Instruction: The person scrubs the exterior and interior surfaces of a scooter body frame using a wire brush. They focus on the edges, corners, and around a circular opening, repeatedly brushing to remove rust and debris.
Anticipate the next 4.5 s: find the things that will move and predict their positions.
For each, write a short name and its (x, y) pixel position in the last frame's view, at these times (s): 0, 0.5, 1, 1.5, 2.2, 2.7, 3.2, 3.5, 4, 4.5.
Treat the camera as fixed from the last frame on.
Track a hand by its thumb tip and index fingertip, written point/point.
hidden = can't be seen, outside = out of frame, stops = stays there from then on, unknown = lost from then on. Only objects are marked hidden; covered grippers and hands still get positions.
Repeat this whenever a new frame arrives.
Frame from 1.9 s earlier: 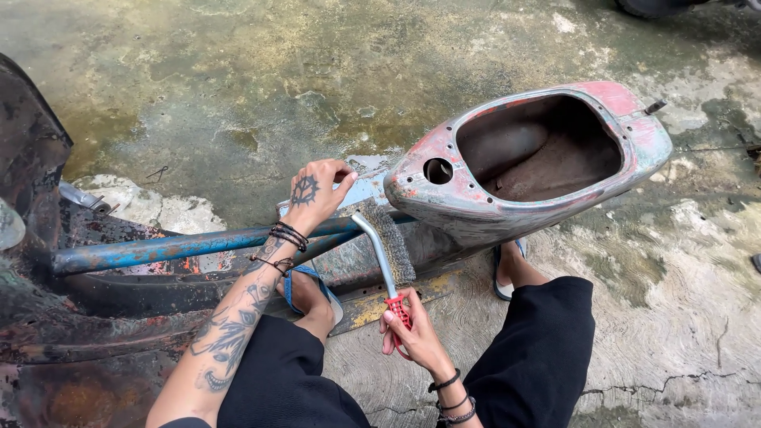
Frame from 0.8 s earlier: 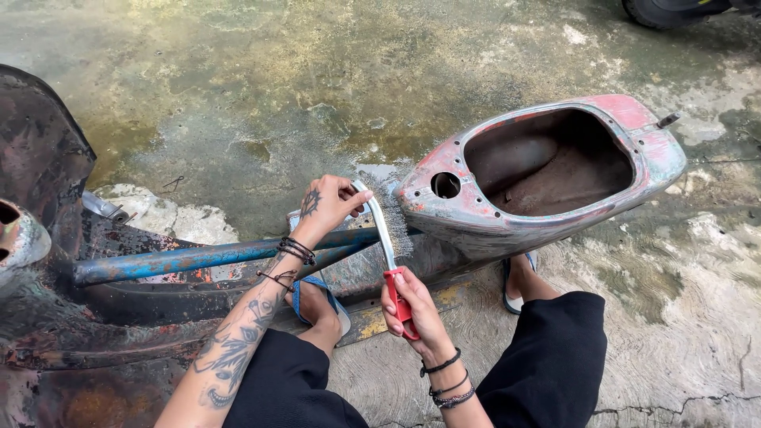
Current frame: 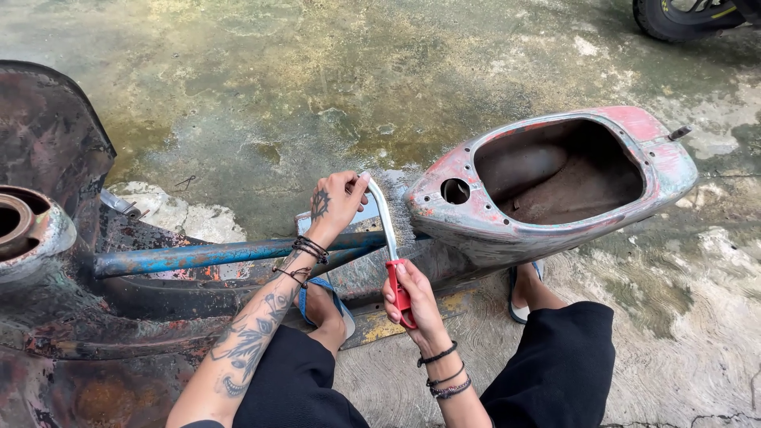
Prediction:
wire brush with red handle: (391, 245) (388, 221) (398, 247) (400, 260) (396, 257) (398, 230) (393, 221) (405, 252) (398, 235) (395, 210)
right hand: (398, 265)/(387, 264) (392, 236)/(380, 235) (407, 270)/(396, 275) (410, 285)/(395, 289) (402, 282)/(390, 280) (406, 253)/(393, 250) (405, 240)/(390, 238) (418, 278)/(404, 273) (410, 256)/(395, 253) (403, 227)/(388, 224)

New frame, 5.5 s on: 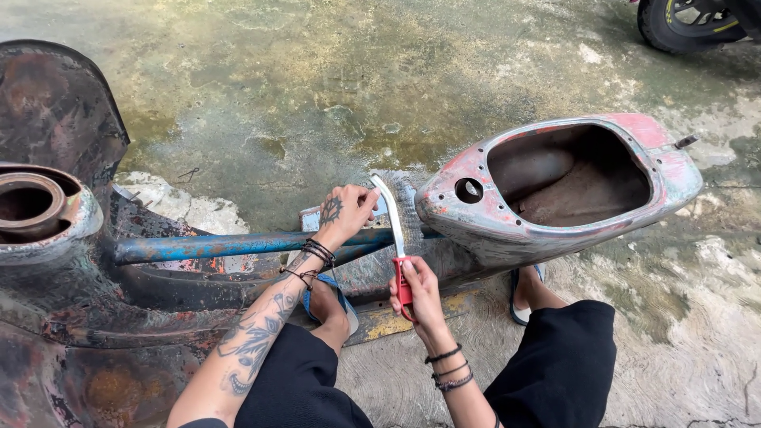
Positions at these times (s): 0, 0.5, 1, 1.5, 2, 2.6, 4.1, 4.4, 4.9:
wire brush with red handle: (400, 244) (402, 247) (448, 308) (465, 354) (597, 260) (528, 209) (527, 213) (530, 216) (524, 215)
left hand: (379, 191)/(376, 212) (381, 198)/(374, 216) (389, 195)/(370, 216) (446, 218)/(444, 191) (453, 217)/(454, 189) (455, 229)/(457, 199) (461, 225)/(458, 201) stops
right hand: (406, 262)/(397, 261) (408, 267)/(403, 263) (449, 342)/(450, 336) (467, 386)/(447, 381) (611, 315)/(627, 299) (537, 232)/(531, 211) (527, 233)/(527, 204) (533, 229)/(525, 202) (528, 228)/(520, 210)

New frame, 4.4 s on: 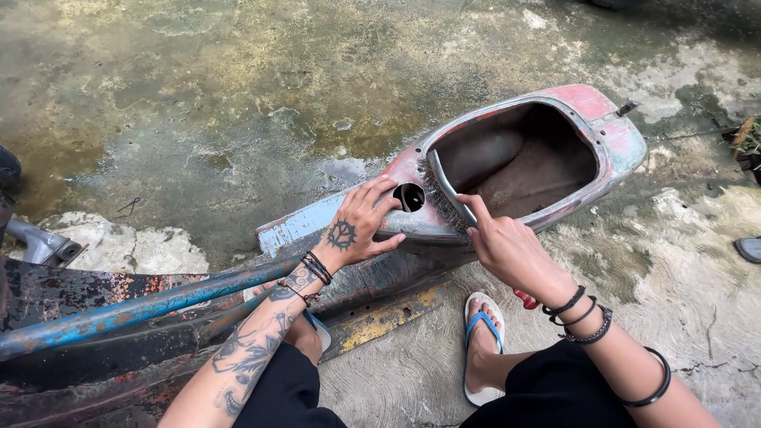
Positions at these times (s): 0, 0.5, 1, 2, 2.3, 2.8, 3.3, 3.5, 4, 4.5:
wire brush with red handle: (468, 219) (463, 218) (456, 212) (461, 214) (460, 217) (502, 202) (490, 212) (487, 213) (526, 209) (505, 248)
left hand: (406, 235)/(398, 209) (405, 236)/(397, 209) (405, 235)/(397, 208) (406, 235)/(397, 208) (405, 235)/(397, 209) (405, 235)/(397, 208) (405, 236)/(397, 209) (405, 235)/(397, 209) (409, 173)/(402, 161) (394, 190)/(380, 154)
right hand: (473, 233)/(462, 205) (468, 231)/(459, 212) (464, 225)/(453, 199) (467, 227)/(459, 203) (467, 235)/(454, 210) (498, 214)/(497, 193) (490, 221)/(485, 205) (490, 224)/(484, 209) (533, 212)/(531, 208) (506, 296)/(514, 277)

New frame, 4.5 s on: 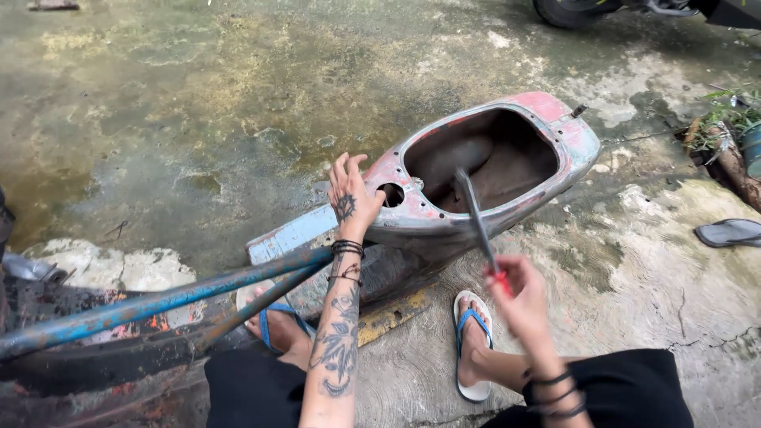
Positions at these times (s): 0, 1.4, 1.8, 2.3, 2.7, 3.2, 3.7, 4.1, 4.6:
wire brush with red handle: (483, 235) (444, 238) (441, 258) (439, 308) (446, 236) (411, 321) (446, 240) (445, 259) (439, 313)
left hand: (379, 192)/(364, 160) (375, 198)/(367, 166) (375, 198)/(369, 167) (376, 198)/(370, 169) stops
right hand: (487, 278)/(493, 260) (436, 264)/(441, 266) (433, 282)/(436, 284) (431, 331)/(429, 333) (441, 255)/(426, 272) (416, 341)/(410, 356) (449, 260)/(433, 274) (451, 276)/(430, 297) (446, 331)/(429, 355)

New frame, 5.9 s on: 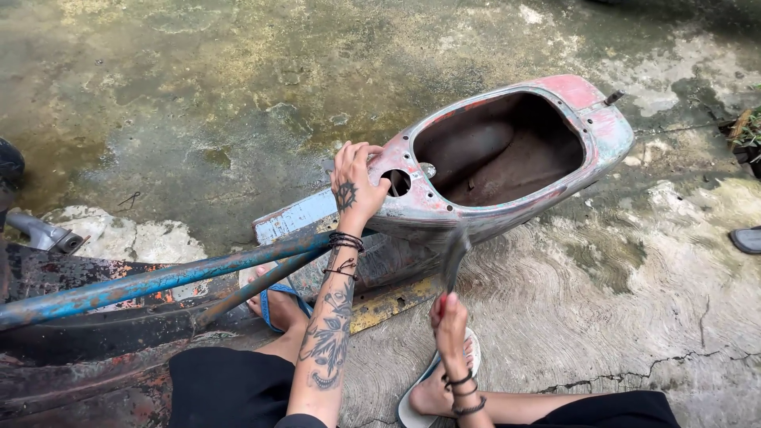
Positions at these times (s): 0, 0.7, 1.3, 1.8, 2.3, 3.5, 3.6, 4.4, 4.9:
wire brush with red handle: (451, 281) (452, 264) (452, 244) (443, 270) (453, 306) (430, 291) (443, 294) (448, 292) (457, 232)
right hand: (453, 297)/(438, 317) (455, 281)/(433, 305) (454, 264)/(438, 286) (444, 288)/(430, 311) (459, 324)/(452, 349) (437, 307)/(424, 334) (449, 312)/(430, 337) (451, 313)/(440, 334) (461, 251)/(444, 282)

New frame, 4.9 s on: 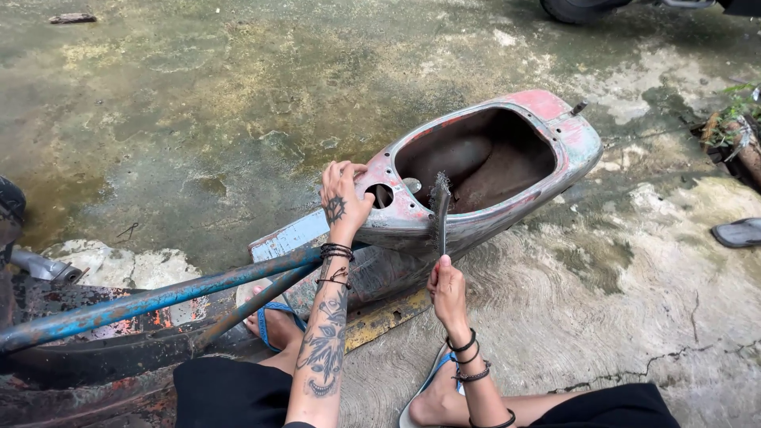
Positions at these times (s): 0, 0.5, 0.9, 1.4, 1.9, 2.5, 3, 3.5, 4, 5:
wire brush with red handle: (441, 239) (438, 260) (437, 235) (431, 229) (420, 230) (424, 304) (430, 337) stops
left hand: (367, 195)/(363, 173) (367, 197)/(362, 173) (365, 196)/(361, 172) (367, 195)/(361, 173) (364, 195)/(360, 173) (365, 194)/(360, 169) (366, 194)/(361, 169) (444, 228)/(414, 187) (410, 230)/(375, 180) (368, 184)/(349, 162)
right hand: (446, 256)/(433, 287) (444, 277)/(429, 305) (444, 249)/(430, 282) (438, 243)/(424, 277) (428, 247)/(418, 277) (430, 322)/(420, 348) (435, 351)/(430, 378) stops

